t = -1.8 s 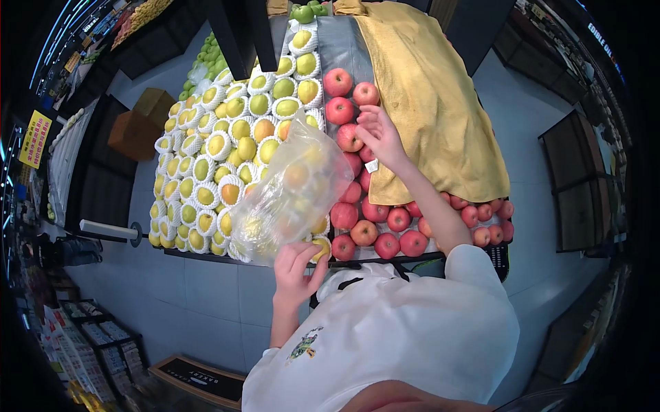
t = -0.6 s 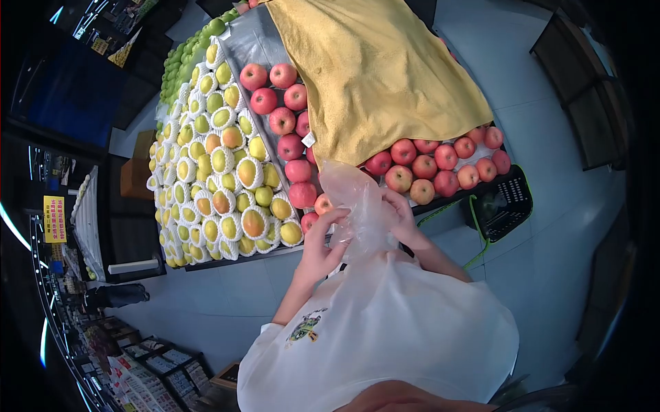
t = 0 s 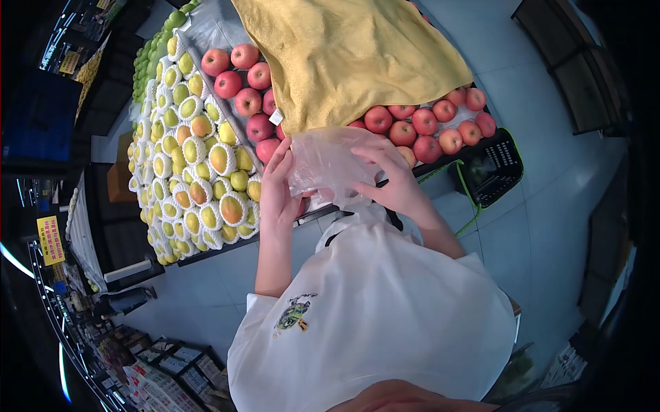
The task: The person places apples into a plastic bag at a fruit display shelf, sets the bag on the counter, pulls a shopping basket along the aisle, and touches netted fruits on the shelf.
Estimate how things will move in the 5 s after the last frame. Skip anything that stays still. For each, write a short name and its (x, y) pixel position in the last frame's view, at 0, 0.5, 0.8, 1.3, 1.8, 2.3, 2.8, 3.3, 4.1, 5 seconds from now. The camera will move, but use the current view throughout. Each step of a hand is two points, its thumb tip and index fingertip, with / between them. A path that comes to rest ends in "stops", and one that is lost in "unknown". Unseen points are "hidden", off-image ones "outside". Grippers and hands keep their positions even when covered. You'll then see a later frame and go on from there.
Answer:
clear plastic bag: (330, 165) (339, 170) (335, 166) (316, 169) (336, 176) (327, 168) (331, 162) (342, 152) (327, 180) (337, 158)
left hand: (289, 153)/(289, 138) (309, 171)/(269, 143) (336, 188)/(345, 168) (344, 195)/(346, 192) (323, 194)/(318, 188) (324, 209)/(307, 210) (315, 178)/(312, 168) (333, 176)/(329, 154) (320, 196)/(314, 189) (315, 169)/(315, 158)
right hand: (355, 186)/(356, 150) (374, 152)/(379, 137) (372, 155)/(377, 143) (328, 186)/(323, 183) (366, 181)/(358, 159) (347, 130)/(345, 119) (342, 143)/(342, 138) (339, 172)/(339, 167) (364, 195)/(353, 191) (361, 162)/(356, 151)

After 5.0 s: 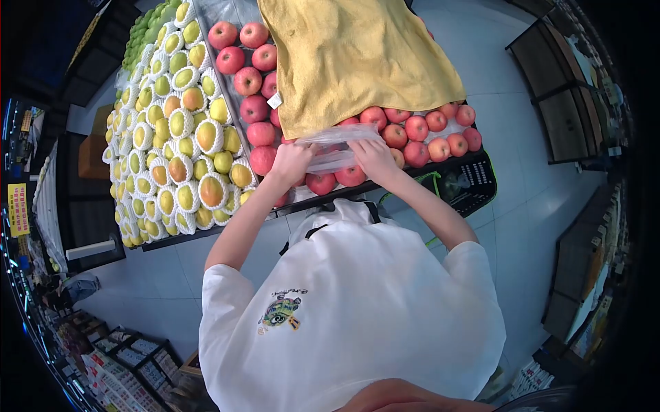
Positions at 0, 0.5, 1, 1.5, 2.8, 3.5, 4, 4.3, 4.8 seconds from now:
clear plastic bag: (332, 149) (335, 148) (338, 142) (328, 132) (324, 144) (316, 149) (316, 156) (317, 161) (309, 165)
left hand: (309, 157)/(309, 147) (318, 165)/(314, 142) (326, 173)/(322, 168) (316, 169)/(322, 159) (313, 154)/(315, 137) (294, 163)/(291, 162) (289, 172)/(290, 172) (292, 171)/(292, 159) (297, 172)/(293, 167)
right hand: (355, 157)/(352, 145) (357, 143)/(351, 126) (359, 125)/(348, 111) (337, 141)/(328, 132) (348, 144)/(341, 136) (342, 151)/(340, 148) (327, 147)/(322, 148) (335, 156)/(333, 150) (329, 193)/(325, 188)

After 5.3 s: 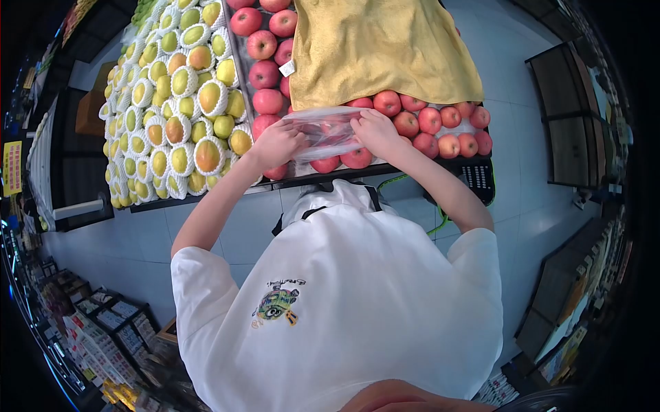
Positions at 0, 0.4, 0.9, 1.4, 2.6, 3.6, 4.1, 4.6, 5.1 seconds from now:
left hand: (302, 146)/(304, 137) (305, 139)/(305, 119) (319, 140)/(323, 122) (297, 125)/(292, 108) (300, 146)/(292, 121) (303, 148)/(297, 117) (299, 146)/(291, 120) (299, 145)/(291, 124) (300, 151)/(295, 132)
right hand: (359, 133)/(359, 125) (361, 152)/(346, 114) (355, 132)/(351, 127) (365, 122)/(363, 109) (368, 136)/(363, 117) (373, 133)/(367, 107) (372, 132)/(364, 109) (367, 136)/(362, 117) (371, 141)/(375, 127)

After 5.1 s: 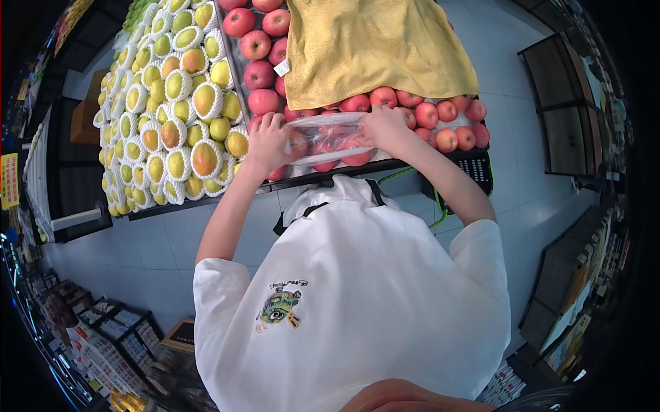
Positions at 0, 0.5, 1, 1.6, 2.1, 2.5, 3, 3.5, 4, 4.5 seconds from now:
left hand: (298, 150)/(293, 131) (298, 150)/(295, 137) (297, 145)/(297, 133) (327, 134)/(331, 128) (317, 141)/(321, 131) (285, 141)/(272, 131) (324, 135)/(324, 127) (326, 126)/(326, 111) (327, 128)/(334, 117) (259, 136)/(260, 133)
right hand: (370, 137)/(373, 123) (362, 144)/(370, 126) (366, 137)/(369, 118) (370, 131)/(362, 108) (381, 133)/(378, 109) (364, 135)/(374, 112) (360, 118)/(363, 104) (357, 123)/(366, 105) (358, 119)/(364, 101) (362, 129)/(377, 108)

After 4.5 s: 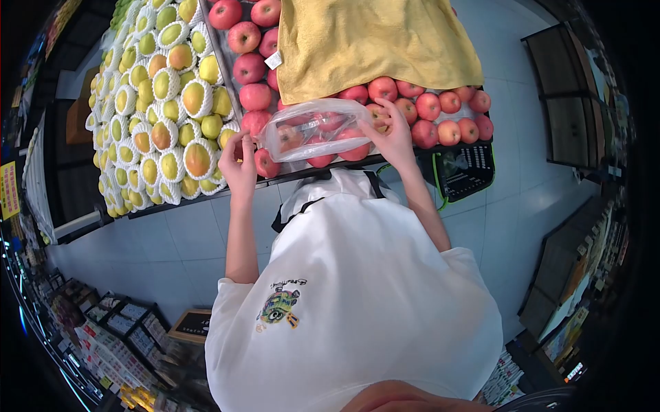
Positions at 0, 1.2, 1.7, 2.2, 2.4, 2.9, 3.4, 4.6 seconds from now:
black shopping basket with green handle: (464, 172) (464, 172) (464, 172) (464, 172) (468, 168) (469, 175) (454, 194) (450, 230)
left hand: (251, 136)/(251, 132) (369, 212)/(354, 211) (386, 214)/(378, 212) (377, 196)/(369, 183) (379, 180)/(368, 161) (396, 170)/(388, 162) (377, 196)/(367, 202) (403, 254)/(400, 255)
right hand: (360, 125)/(376, 102) (401, 248)/(401, 247) (409, 249)/(408, 248) (391, 237)/(393, 236) (391, 230)/(389, 233) (421, 236)/(417, 237) (410, 268)/(406, 267) (451, 276)/(450, 280)

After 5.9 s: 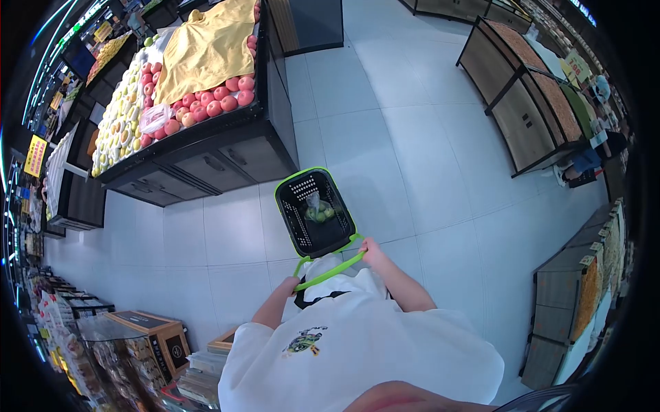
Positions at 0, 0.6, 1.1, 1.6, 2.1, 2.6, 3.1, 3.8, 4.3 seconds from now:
black shopping basket with green handle: (316, 212) (325, 196) (326, 182) (329, 168) (324, 172) (300, 182) (264, 194) (212, 202) (177, 209)
left hand: (300, 281)/(300, 284) (328, 249)/(330, 254) (350, 237)/(352, 241) (382, 219)/(384, 220) (391, 205)/(393, 205) (365, 203)/(366, 204) (334, 216)/(336, 212) (267, 231)/(268, 226) (230, 246)/(234, 241)
right hand: (361, 239)/(364, 241) (381, 196)/(384, 197) (375, 168)/(377, 167) (379, 145)/(379, 143) (368, 131)/(369, 128) (341, 132)/(342, 129) (314, 143)/(316, 143) (269, 167)/(270, 166) (222, 178)/(223, 177)

